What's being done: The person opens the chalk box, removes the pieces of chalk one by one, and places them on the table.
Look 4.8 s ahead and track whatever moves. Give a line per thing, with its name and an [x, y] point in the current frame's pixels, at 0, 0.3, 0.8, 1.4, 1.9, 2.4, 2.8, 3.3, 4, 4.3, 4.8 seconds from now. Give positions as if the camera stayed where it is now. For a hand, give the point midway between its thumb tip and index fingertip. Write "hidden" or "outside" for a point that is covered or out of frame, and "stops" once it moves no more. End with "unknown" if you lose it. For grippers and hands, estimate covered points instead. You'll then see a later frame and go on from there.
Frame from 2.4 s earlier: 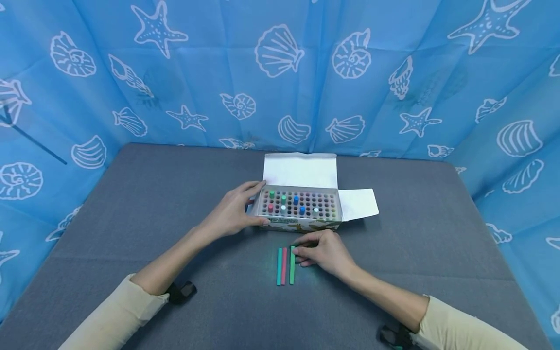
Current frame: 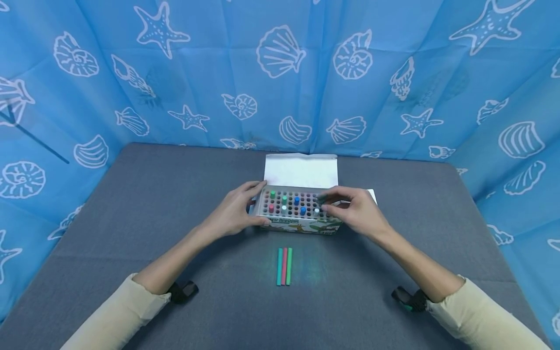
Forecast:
white chalk stick: [317, 211] [317, 211] [317, 211] [316, 209] [315, 207] [321, 203] [315, 223] [303, 252] [298, 264] [294, 267] [293, 266]
right hand: [327, 204] [326, 204] [320, 212] [319, 211] [319, 205] [327, 194] [324, 209] [309, 238] [304, 247] stops

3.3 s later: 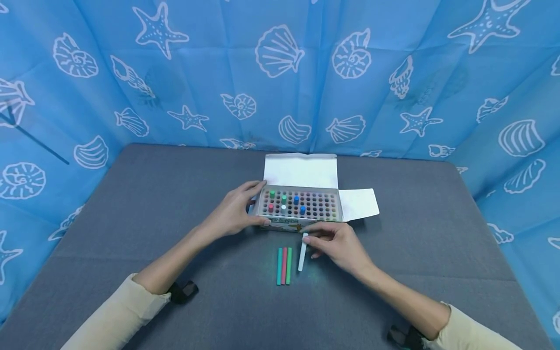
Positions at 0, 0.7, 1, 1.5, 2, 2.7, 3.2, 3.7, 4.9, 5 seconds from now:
white chalk stick: [303, 252] [297, 263] [293, 266] stops
right hand: [309, 237] [303, 247] [304, 249] [305, 247] [305, 235] [310, 204] [310, 208] [307, 212] [310, 196] [312, 194]

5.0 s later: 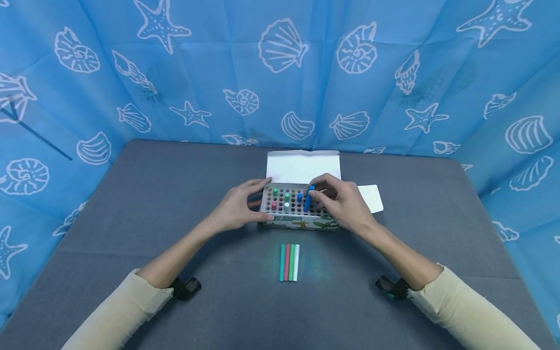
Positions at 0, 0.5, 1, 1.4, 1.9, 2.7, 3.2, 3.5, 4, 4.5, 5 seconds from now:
blue chalk stick: [309, 198] [311, 211] [309, 244] [304, 257] [301, 263] stops
right hand: [315, 192] [318, 199] [313, 229] [310, 241] [308, 246] [309, 221] [310, 196] [307, 194] [304, 199] [304, 199] [307, 193]

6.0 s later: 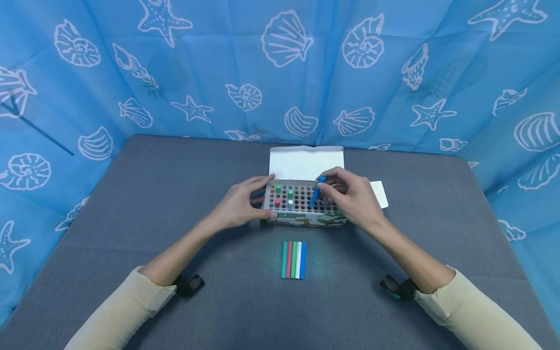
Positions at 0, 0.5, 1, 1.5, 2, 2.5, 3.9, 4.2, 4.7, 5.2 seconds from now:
blue chalk stick: [317, 192] [321, 213] [320, 234] [312, 254] [308, 260] stops
right hand: [324, 183] [329, 202] [325, 222] [317, 240] [315, 244] [315, 244] [299, 199] [296, 203] [295, 202] [299, 194]

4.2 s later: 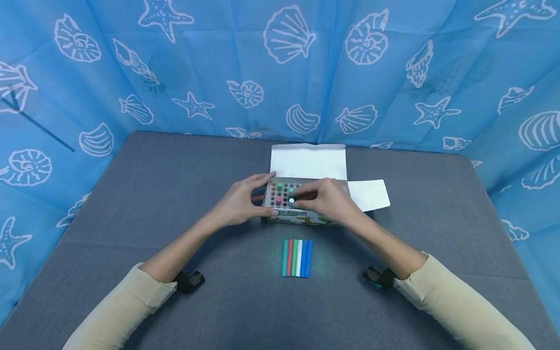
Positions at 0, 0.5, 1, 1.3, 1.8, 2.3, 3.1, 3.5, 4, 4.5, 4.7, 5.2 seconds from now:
white chalk stick: [291, 201] [292, 199] [294, 196] [295, 195] [309, 196] [322, 222] [318, 254] [315, 259] stops
right hand: [297, 201] [297, 200] [300, 192] [304, 187] [320, 187] [331, 207] [324, 238] [323, 243] [323, 242] [323, 240] [322, 236] [318, 212]

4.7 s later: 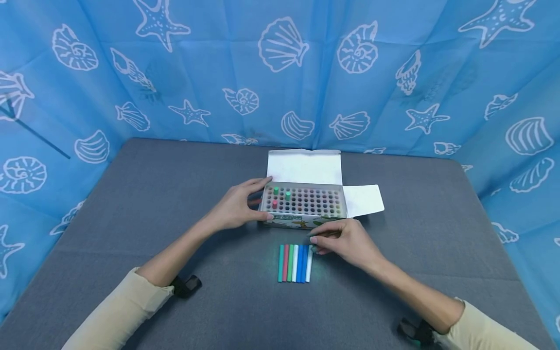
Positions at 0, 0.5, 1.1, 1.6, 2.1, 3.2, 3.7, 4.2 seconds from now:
green chalk stick: [287, 195] [287, 195] [287, 195] [287, 195] [289, 194] [294, 186] [305, 188] [314, 208]
right hand: [317, 240] [313, 216] [301, 195] [294, 194] [293, 196] [300, 180] [313, 177] [322, 194]

